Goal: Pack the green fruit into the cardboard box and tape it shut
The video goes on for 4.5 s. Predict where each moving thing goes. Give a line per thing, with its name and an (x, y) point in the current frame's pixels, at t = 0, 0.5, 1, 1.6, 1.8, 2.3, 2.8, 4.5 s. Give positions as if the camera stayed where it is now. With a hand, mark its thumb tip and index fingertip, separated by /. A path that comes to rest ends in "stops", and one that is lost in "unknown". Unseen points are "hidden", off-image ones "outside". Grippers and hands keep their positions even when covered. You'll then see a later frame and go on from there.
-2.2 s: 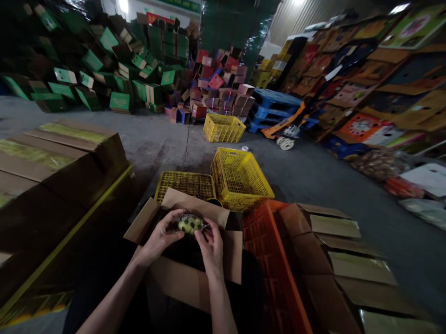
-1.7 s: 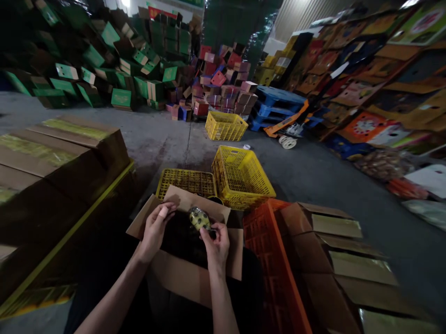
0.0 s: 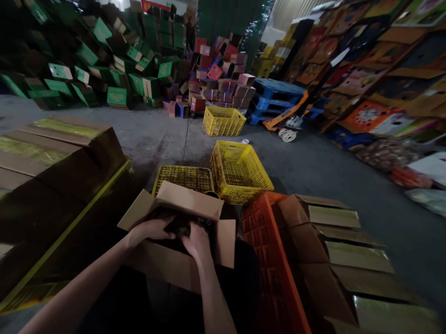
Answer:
right hand: (183, 233)/(187, 226) (192, 228)/(193, 219) (187, 227)/(191, 222) (196, 221)/(190, 216) (205, 218)/(199, 211) (206, 228)/(200, 222) (203, 236)/(198, 230) (188, 240)/(188, 225)

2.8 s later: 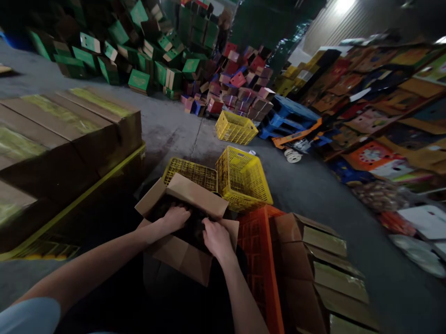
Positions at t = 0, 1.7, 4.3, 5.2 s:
left hand: (184, 222)/(189, 216) (172, 232)/(179, 217) (169, 219)/(174, 214) (172, 208)/(173, 206)
right hand: (205, 232)/(201, 225) (190, 233)/(192, 219) (187, 223)/(189, 224) (175, 228)/(172, 215)

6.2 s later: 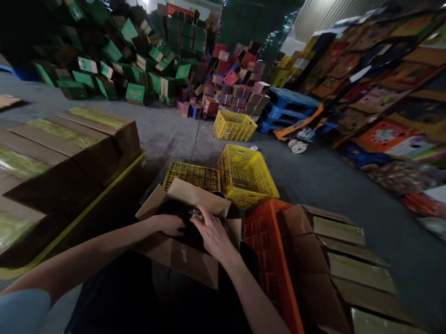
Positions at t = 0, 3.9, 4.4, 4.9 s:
brown cardboard box: (190, 232) (193, 221) (197, 220) (192, 228)
left hand: (182, 236)/(183, 234) (192, 244)/(185, 242) (198, 252)/(186, 243) (182, 250)/(178, 237)

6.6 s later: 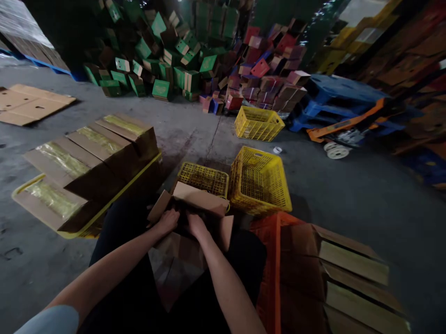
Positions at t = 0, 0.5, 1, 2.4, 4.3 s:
left hand: (173, 221)/(178, 215) (179, 220)/(179, 219) (177, 222)/(183, 214) (184, 226)/(185, 229) (175, 211)/(171, 205)
right hand: (189, 224)/(185, 217) (191, 227)/(186, 213) (191, 229)/(188, 216) (205, 233)/(199, 224) (225, 229)/(224, 222)

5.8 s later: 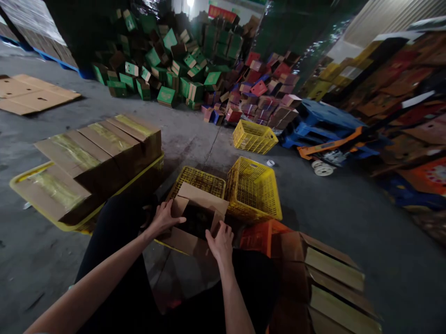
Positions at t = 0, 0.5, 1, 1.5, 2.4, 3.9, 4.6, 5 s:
left hand: (182, 217)/(172, 200) (179, 218)/(179, 201) (171, 206)/(175, 198) (176, 219)/(178, 204) (177, 224)/(184, 213) (177, 224)/(183, 215) (176, 224)/(182, 220) (161, 228)/(174, 218)
right hand: (210, 230)/(219, 221) (223, 231)/(225, 222) (219, 230)/(222, 222) (215, 231)/(223, 217) (210, 236)/(214, 221) (214, 236)/(211, 227) (214, 241)/(211, 230) (222, 262)/(213, 231)

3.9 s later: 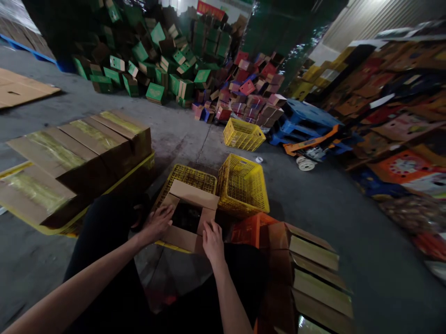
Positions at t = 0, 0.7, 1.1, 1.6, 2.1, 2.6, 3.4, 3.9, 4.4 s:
left hand: (170, 220)/(176, 211) (169, 221)/(175, 216) (154, 225)/(167, 215) (152, 227)/(167, 216) unknown
right hand: (206, 230)/(203, 221) (207, 234)/(203, 224) (214, 254)/(205, 225) (210, 249)/(207, 224) (209, 238)/(208, 223) (212, 231)/(215, 211) (211, 229)/(212, 209) (210, 230)/(215, 210) (208, 232)/(217, 208)

